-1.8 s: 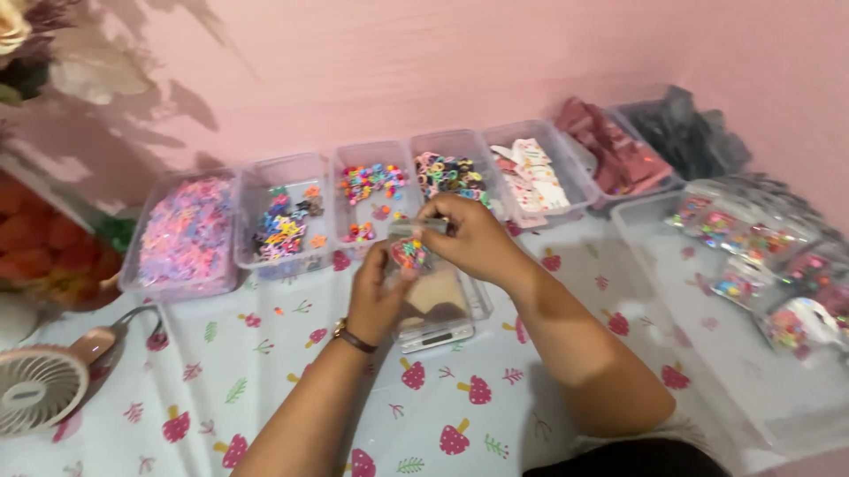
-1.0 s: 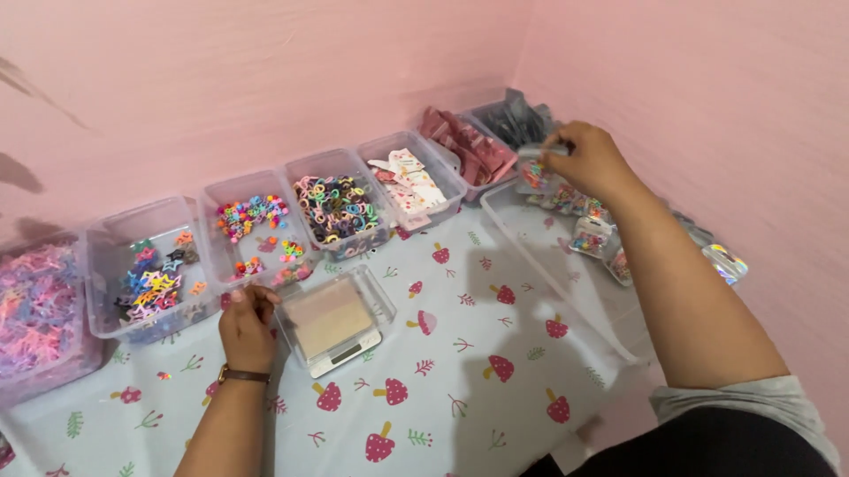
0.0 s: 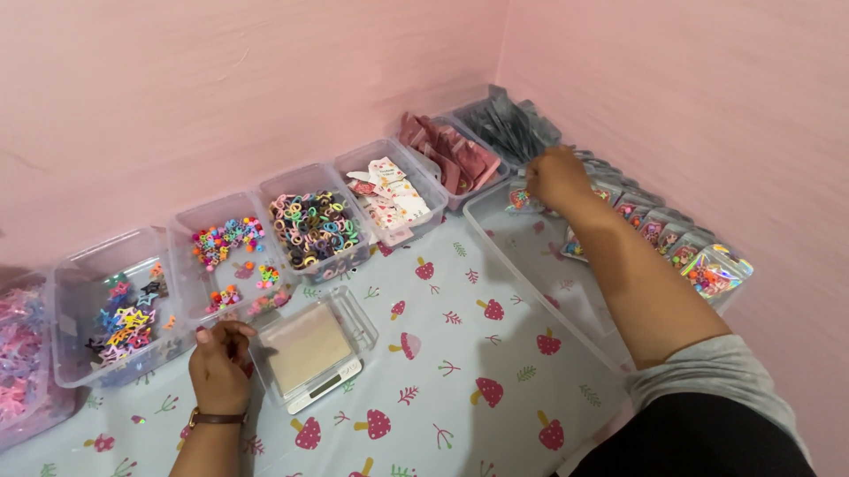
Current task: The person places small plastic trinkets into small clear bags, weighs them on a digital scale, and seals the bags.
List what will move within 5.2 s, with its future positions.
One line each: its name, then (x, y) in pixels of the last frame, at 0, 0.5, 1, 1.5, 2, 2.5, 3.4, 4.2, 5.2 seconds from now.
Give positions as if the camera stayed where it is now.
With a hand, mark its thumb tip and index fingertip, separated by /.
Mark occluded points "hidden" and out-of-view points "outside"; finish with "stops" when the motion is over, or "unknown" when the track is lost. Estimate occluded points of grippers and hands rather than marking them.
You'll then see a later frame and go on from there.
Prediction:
small clear holographic zip bag: hidden hidden hidden hidden (461, 81) (243, 269) (271, 357) (268, 334) (269, 331)
left hand: (197, 332)/(252, 337) (196, 330)/(252, 336) (195, 332)/(251, 337) (190, 333)/(248, 338) (187, 335)/(249, 335) (155, 322)/(226, 286) (277, 340)/(294, 302) (248, 325)/(280, 302) (241, 318)/(275, 295)
right hand: (540, 182)/(532, 188) (536, 178)/(528, 176) (538, 137)/(521, 149) (502, 135)/(516, 145) (487, 69)/(482, 53) (261, 298)/(273, 301) (265, 338)/(258, 335) (332, 231)/(322, 226) (379, 180)/(379, 163)

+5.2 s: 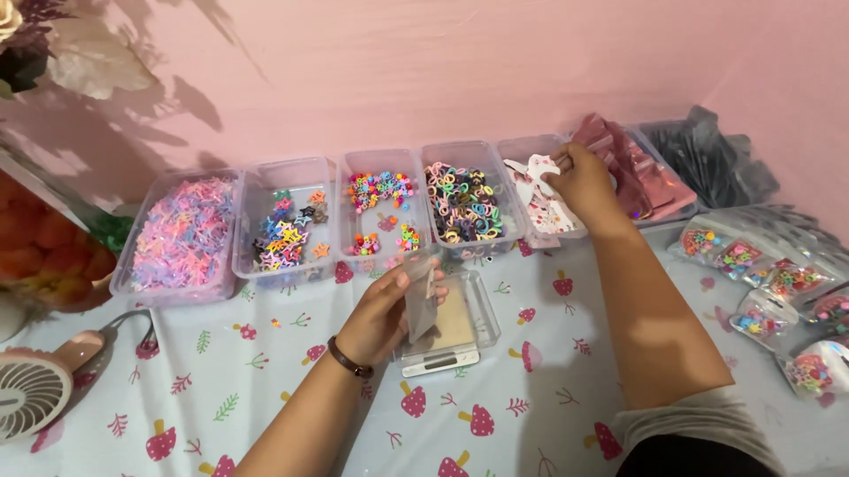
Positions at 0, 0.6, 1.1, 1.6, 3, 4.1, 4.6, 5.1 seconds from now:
small clear holographic zip bag: (422, 295) (420, 297) (430, 307) (425, 309) (349, 266) stops
small printed thank-you card: (543, 170) (499, 187) (441, 266) (429, 296) (348, 269) stops
handful of colorful beads: hidden hidden hidden (374, 198) (367, 188) hidden hidden (373, 221)
left hand: (406, 276)/(432, 262) (409, 276)/(438, 262) (418, 288)/(445, 287) (419, 289)/(448, 284) (321, 252)/(355, 231) (321, 257)/(358, 234) stops
right hand: (547, 178)/(554, 160) (505, 191)/(501, 176) (454, 253)/(433, 241) (437, 283)/(430, 281) (372, 192)/(378, 188) (360, 236)/(387, 237) (346, 240)/(366, 253) (363, 228)/(362, 230)

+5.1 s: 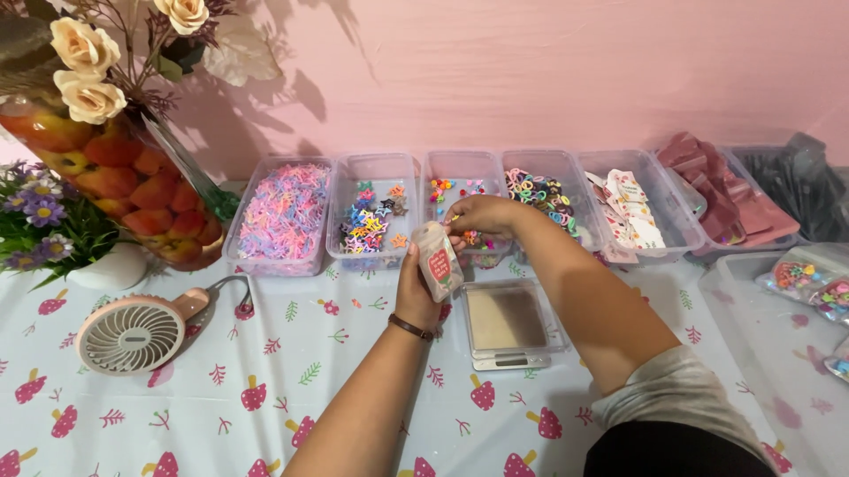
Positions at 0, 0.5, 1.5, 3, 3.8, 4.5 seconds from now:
small clear holographic zip bag: (438, 261) (439, 260) (476, 270) (512, 284) (503, 282) (508, 290)
small printed thank-you card: (439, 265) (440, 264) (476, 274) hidden (499, 293) (506, 299)
handful of colorful beads: (458, 219) (464, 211) (518, 240) (546, 266) (548, 260) (540, 254)
left hand: (412, 243)/(448, 229) (411, 242)/(448, 229) (459, 252)/(485, 235) (513, 289)/(521, 260) (493, 265)/(516, 252) (506, 275)/(530, 253)
right hand: (447, 224)/(445, 226) (449, 210)/(446, 198) (509, 224)/(502, 218) (528, 242)/(525, 249) (537, 252)/(514, 239) (520, 264)/(514, 256)

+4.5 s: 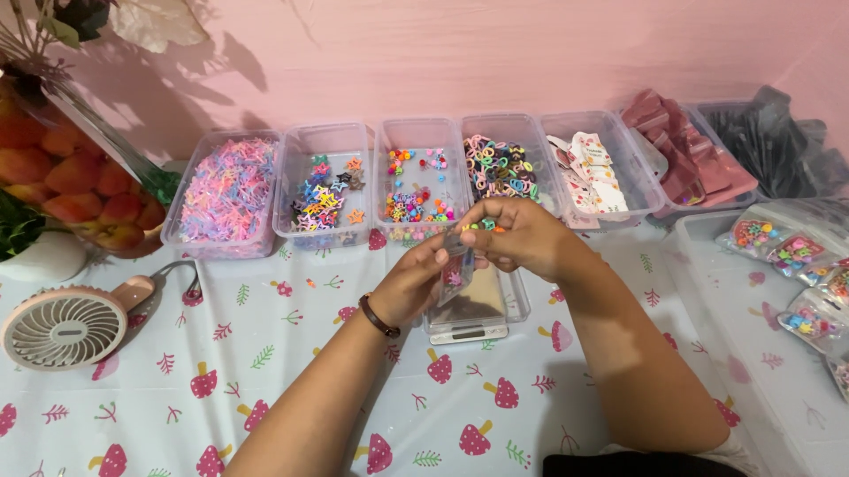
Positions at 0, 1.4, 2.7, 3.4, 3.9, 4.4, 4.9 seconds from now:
handful of colorful beads: (484, 227) (499, 240) (481, 241) (498, 230) (496, 221) (492, 225) (495, 229)
right hand: (465, 238)/(461, 229) (478, 215)/(469, 213) (471, 220)/(457, 221) (465, 231)/(463, 228) (495, 217)/(479, 197) (474, 232)/(461, 224) (481, 218)/(465, 208)

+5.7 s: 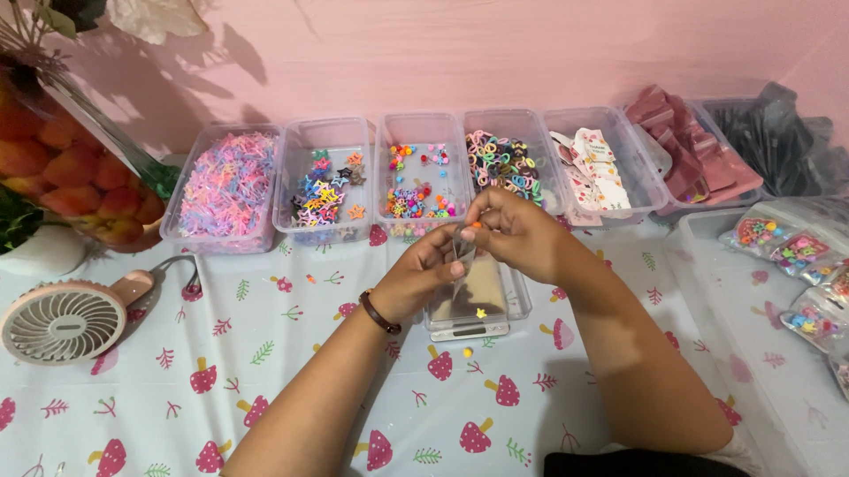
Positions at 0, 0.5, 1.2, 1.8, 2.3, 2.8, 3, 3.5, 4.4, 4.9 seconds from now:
small clear holographic zip bag: (460, 262) (458, 256) (462, 258) (467, 256) (469, 257) (467, 256) (451, 242) (423, 234) (378, 219) (380, 222)
handful of colorful beads: (476, 228) (505, 223) (502, 242) (481, 258) (464, 271) (464, 271) (454, 256) (424, 242) (380, 228) (381, 230)
left hand: (463, 266)/(472, 229) (455, 249)/(472, 219) (460, 262)/(475, 226) (466, 262)/(480, 234) (466, 266)/(480, 238) (463, 258)/(479, 231) (449, 241)/(466, 217) (409, 218)/(432, 207) (348, 202)/(387, 183) (348, 201)/(391, 182)
right hand: (468, 232)/(466, 219) (494, 208)/(478, 199) (481, 211)/(465, 215) (482, 204)/(470, 200) (507, 221)/(475, 191) (490, 201)/(464, 184) (486, 222)/(475, 219) (475, 304)/(483, 301) (459, 183)/(442, 164) (479, 231)/(455, 223)

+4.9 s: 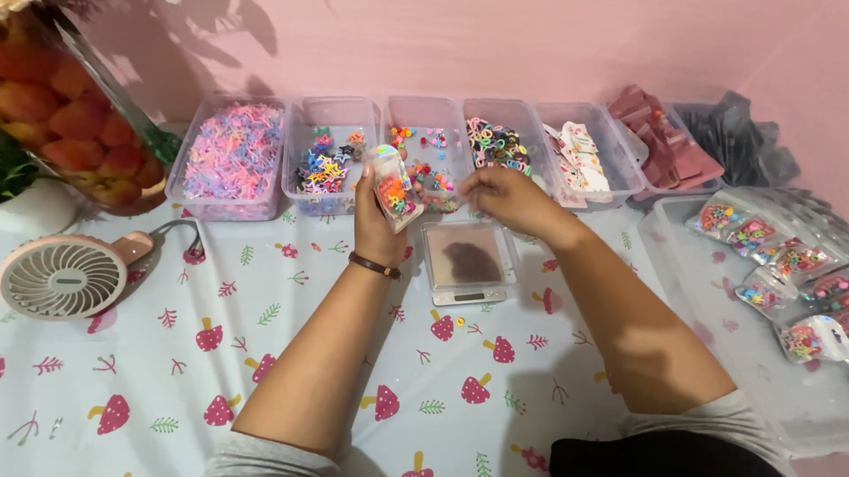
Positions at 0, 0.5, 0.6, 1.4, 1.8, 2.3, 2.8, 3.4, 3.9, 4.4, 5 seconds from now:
small clear holographic zip bag: (393, 188) (394, 192) (393, 191) (386, 188) (347, 170) (341, 169) (342, 170) (364, 178) (398, 193) (450, 217) (464, 219)
handful of colorful beads: (394, 196) (395, 199) (394, 199) (387, 197) (351, 178) (345, 177) (347, 178) (367, 186) (399, 200) (450, 220) (464, 223)
left hand: (366, 165)/(404, 152) (369, 170)/(405, 159) (368, 170)/(404, 157) (359, 166)/(397, 155) (313, 151)/(354, 133) (306, 152)/(348, 132) (306, 153)/(346, 132) (329, 160)/(373, 140) (370, 171)/(417, 158) (438, 199)/(472, 185) (463, 200)/(458, 196)
right hand: (483, 201)/(461, 194) (443, 206)/(445, 224) (447, 203)/(447, 219) (418, 204)/(423, 215) (371, 207)/(394, 227) (386, 231)/(397, 237) (398, 263)/(395, 261) (461, 342)/(457, 342) (443, 168)/(430, 138) (463, 210)/(458, 204) (474, 202)/(475, 196)

